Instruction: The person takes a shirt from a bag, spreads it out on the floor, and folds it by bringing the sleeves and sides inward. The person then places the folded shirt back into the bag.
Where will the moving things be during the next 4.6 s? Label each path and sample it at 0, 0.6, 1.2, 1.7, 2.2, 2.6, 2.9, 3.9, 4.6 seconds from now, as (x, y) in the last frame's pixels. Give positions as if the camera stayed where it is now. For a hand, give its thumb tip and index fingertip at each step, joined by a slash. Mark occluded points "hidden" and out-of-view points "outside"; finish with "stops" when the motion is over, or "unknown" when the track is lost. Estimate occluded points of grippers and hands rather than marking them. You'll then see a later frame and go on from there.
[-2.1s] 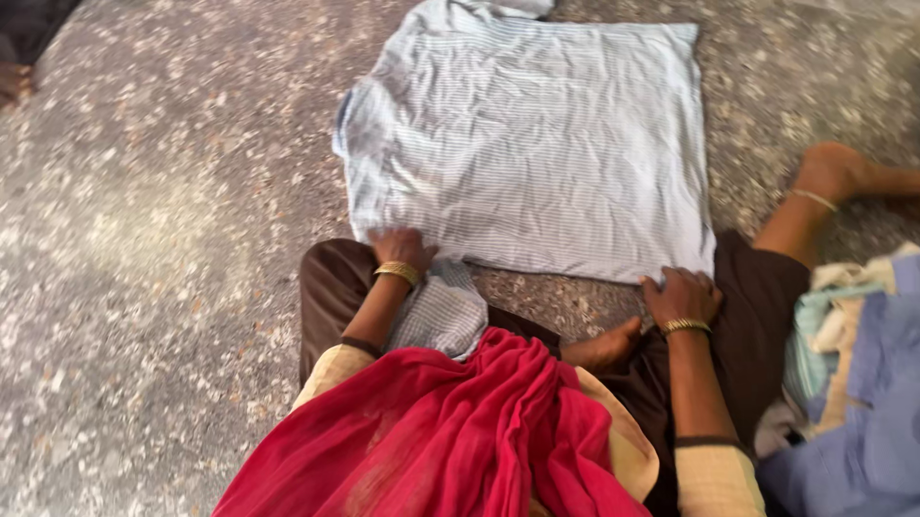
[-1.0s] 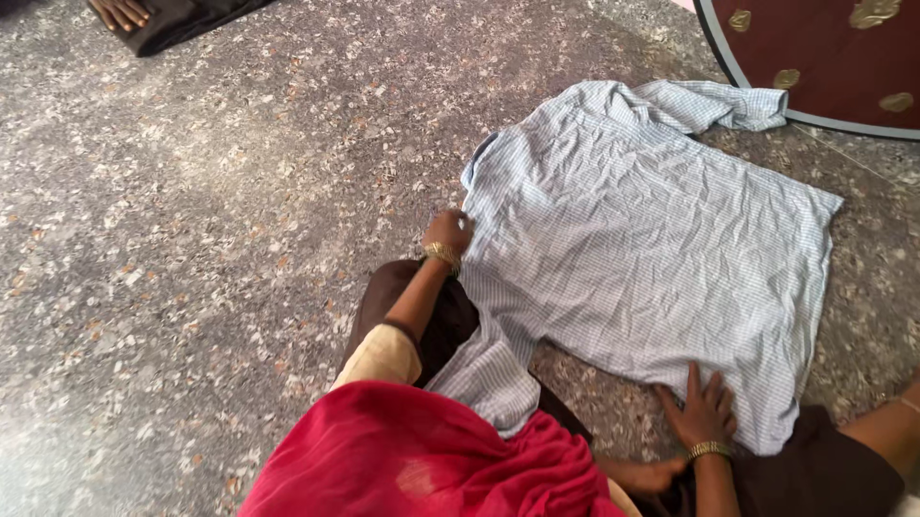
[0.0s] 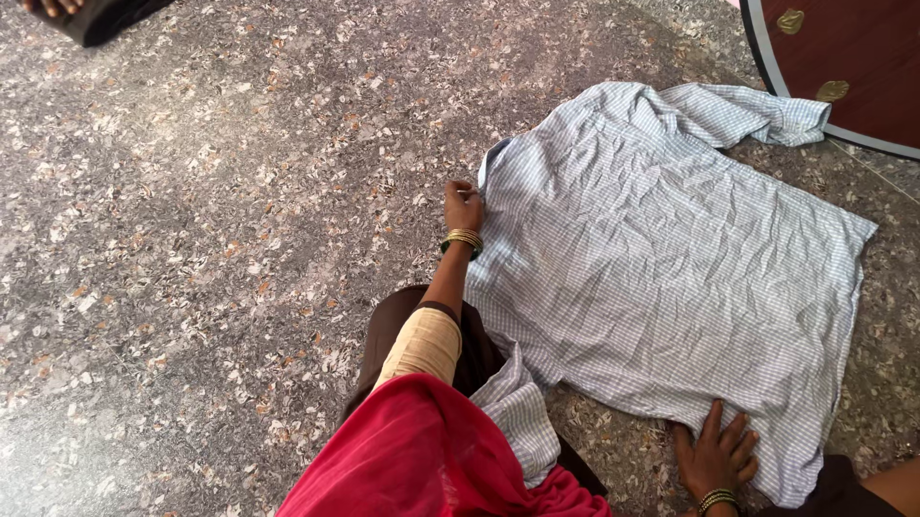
left hand: (476, 194)/(471, 187) (484, 201)/(486, 204) (492, 199)/(490, 189) (490, 184)/(487, 182) (483, 202)/(478, 196) (497, 206)/(494, 205) (499, 205)/(494, 193) (486, 199)/(486, 189) (470, 187)/(460, 191)

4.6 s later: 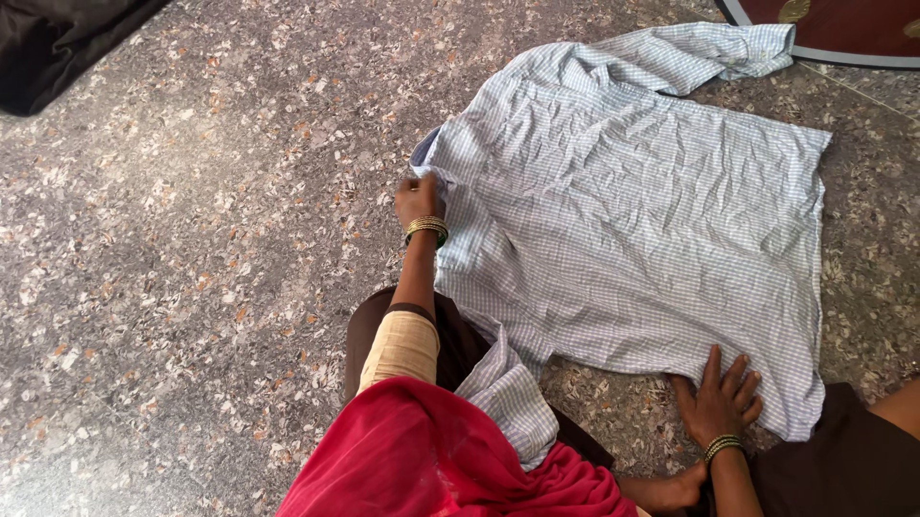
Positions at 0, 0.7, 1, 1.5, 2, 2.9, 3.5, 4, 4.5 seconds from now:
light blue checked shirt: (632, 223) (625, 222) (637, 235) (630, 220) (620, 207) (623, 215) (625, 227) (623, 254) (629, 246)
left hand: (427, 179)/(419, 185) (528, 240)/(502, 190) (516, 300)/(496, 219) (606, 263)/(602, 219) (562, 151)/(534, 121) (605, 248)/(598, 193) (524, 337)/(502, 279) (528, 393)/(492, 341) (501, 373)/(504, 349)
right hand: (672, 373)/(721, 344) (683, 363)/(737, 333) (665, 369)/(709, 335) (636, 291)/(667, 263) (756, 221)/(803, 216) (657, 271)/(693, 240) (724, 387)/(763, 367) (745, 429)/(752, 403) (766, 436)/(768, 426)

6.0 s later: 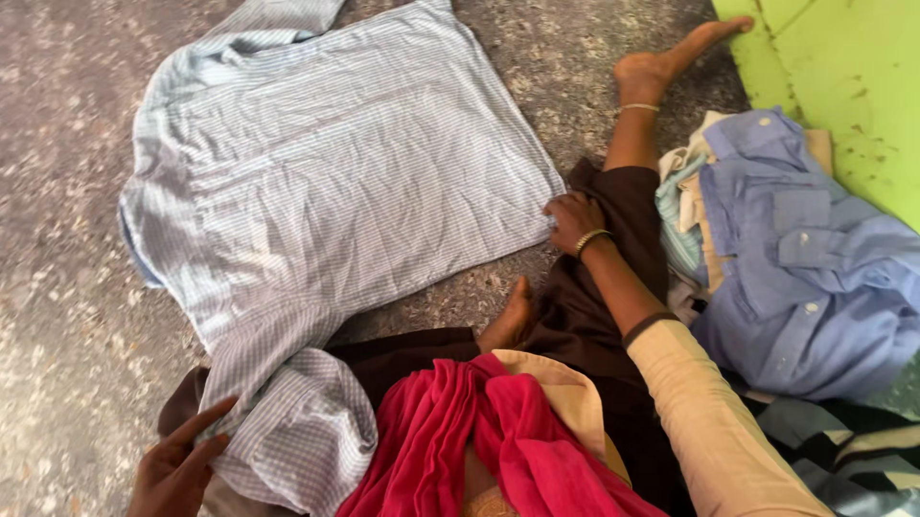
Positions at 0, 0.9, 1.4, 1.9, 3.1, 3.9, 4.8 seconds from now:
light blue checked shirt: (338, 172) (314, 137) (304, 125) (314, 155) (337, 189) (351, 188) (339, 198)
left hand: (225, 425)/(231, 394) (93, 264)/(94, 240) (214, 208)/(184, 196) (244, 283)/(228, 261) (257, 270)/(207, 250) (183, 261)/(215, 279) (369, 272)/(347, 231)
right hand: (556, 228)/(550, 213) (525, 129)/(525, 125) (473, 124)/(476, 96) (492, 179)/(478, 169) (477, 238)/(476, 222) (477, 240)/(476, 224) (504, 190)/(501, 171)

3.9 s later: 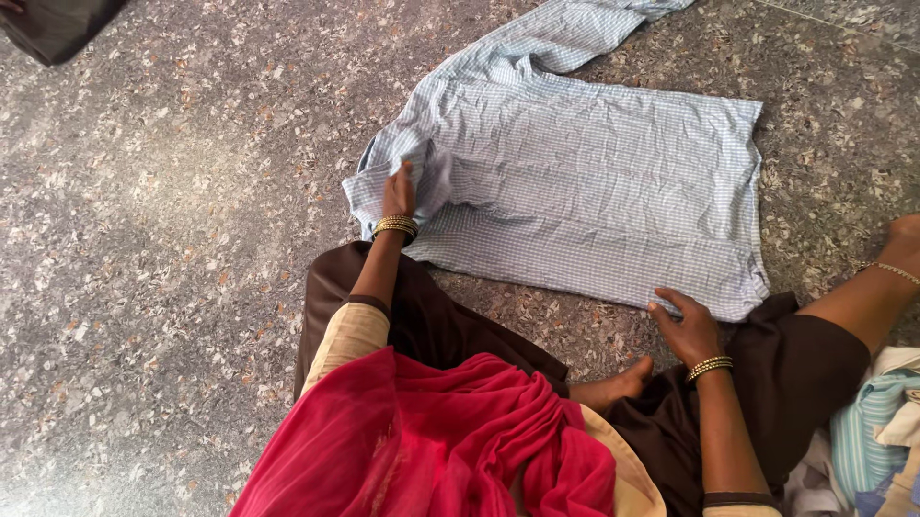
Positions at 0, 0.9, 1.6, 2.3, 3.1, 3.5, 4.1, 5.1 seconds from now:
light blue checked shirt: (563, 184) (557, 190) (551, 178) (551, 173) (560, 179) (556, 171) (552, 170) (550, 164)
left hand: (408, 160)/(414, 186) (536, 265)/(543, 221) (402, 195)/(404, 192) (394, 205)/(394, 205) (525, 231)/(519, 190) (513, 216)/(487, 171) (487, 212)/(454, 163) (525, 140)/(514, 100)
right hand: (648, 307)/(656, 291) (715, 283)/(723, 263) (742, 231)/(739, 228) (725, 285)/(711, 269) (577, 256)/(610, 221) (624, 254)/(660, 221) (678, 243)/(721, 222) (590, 168)/(616, 138)

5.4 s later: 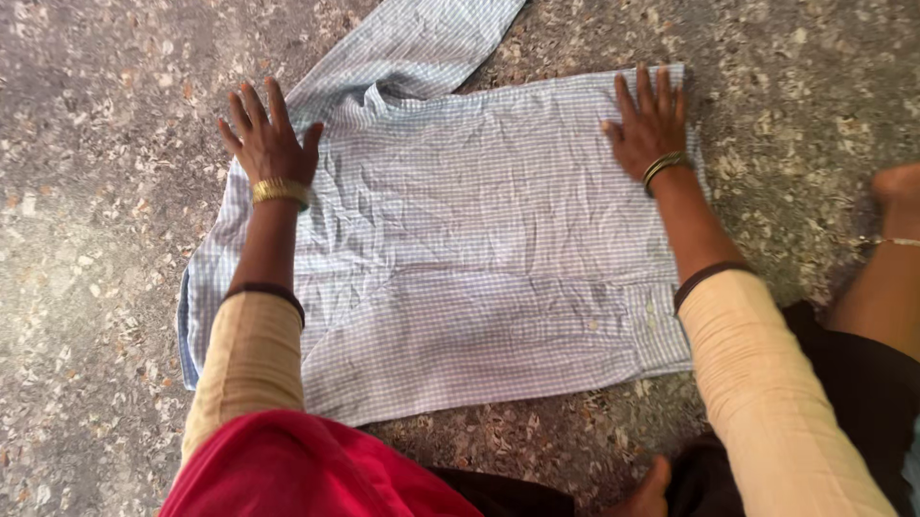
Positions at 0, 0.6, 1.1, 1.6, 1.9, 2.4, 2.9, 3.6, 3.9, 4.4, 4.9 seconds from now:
light blue checked shirt: (453, 244) (481, 294) (457, 342) (465, 322) (452, 318) (457, 327) (454, 318) (453, 340) (451, 340) (452, 329) (463, 352)
left hand: (324, 128)/(266, 81) (281, 209)/(277, 203) (309, 372)/(287, 342) (335, 371)/(306, 348) (330, 374)/(304, 351) (326, 374)/(305, 353) (322, 372)/(300, 355) (331, 364)/(307, 347) (332, 345)/(306, 329) (340, 337)/(319, 324) (341, 379)/(333, 351)
right hand: (600, 123)/(617, 76) (658, 189)/(665, 176) (725, 314)/(710, 292) (655, 223)/(658, 211) (673, 185)/(683, 188) (681, 206)/(687, 186) (749, 193)/(772, 190) (597, 193)/(619, 165) (440, 128)/(460, 102) (412, 93)/(396, 80) (665, 150)/(654, 138)

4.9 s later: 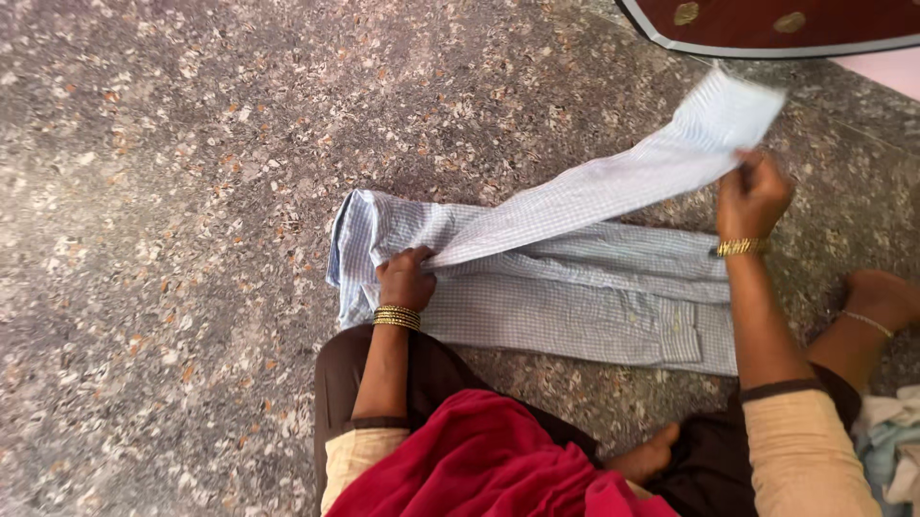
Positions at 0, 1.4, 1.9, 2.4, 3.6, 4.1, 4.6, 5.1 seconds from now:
light blue checked shirt: (539, 276) (571, 282) (571, 292) (535, 292) (580, 277) (552, 279) (579, 290) (579, 290)
left hand: (430, 275)/(430, 252) (393, 250)/(374, 249) (370, 253)/(355, 259) (403, 240)/(383, 221) (549, 286)/(532, 236) (547, 285)/(529, 236) (546, 285)/(529, 237) (529, 282)/(504, 235)
right hand: (730, 167)/(726, 157) (725, 328)/(733, 320) (730, 306)/(733, 290) (717, 314)/(724, 299) (728, 250)/(765, 223) (732, 252)/(737, 269) (636, 278)/(661, 242) (675, 286)/(730, 271)

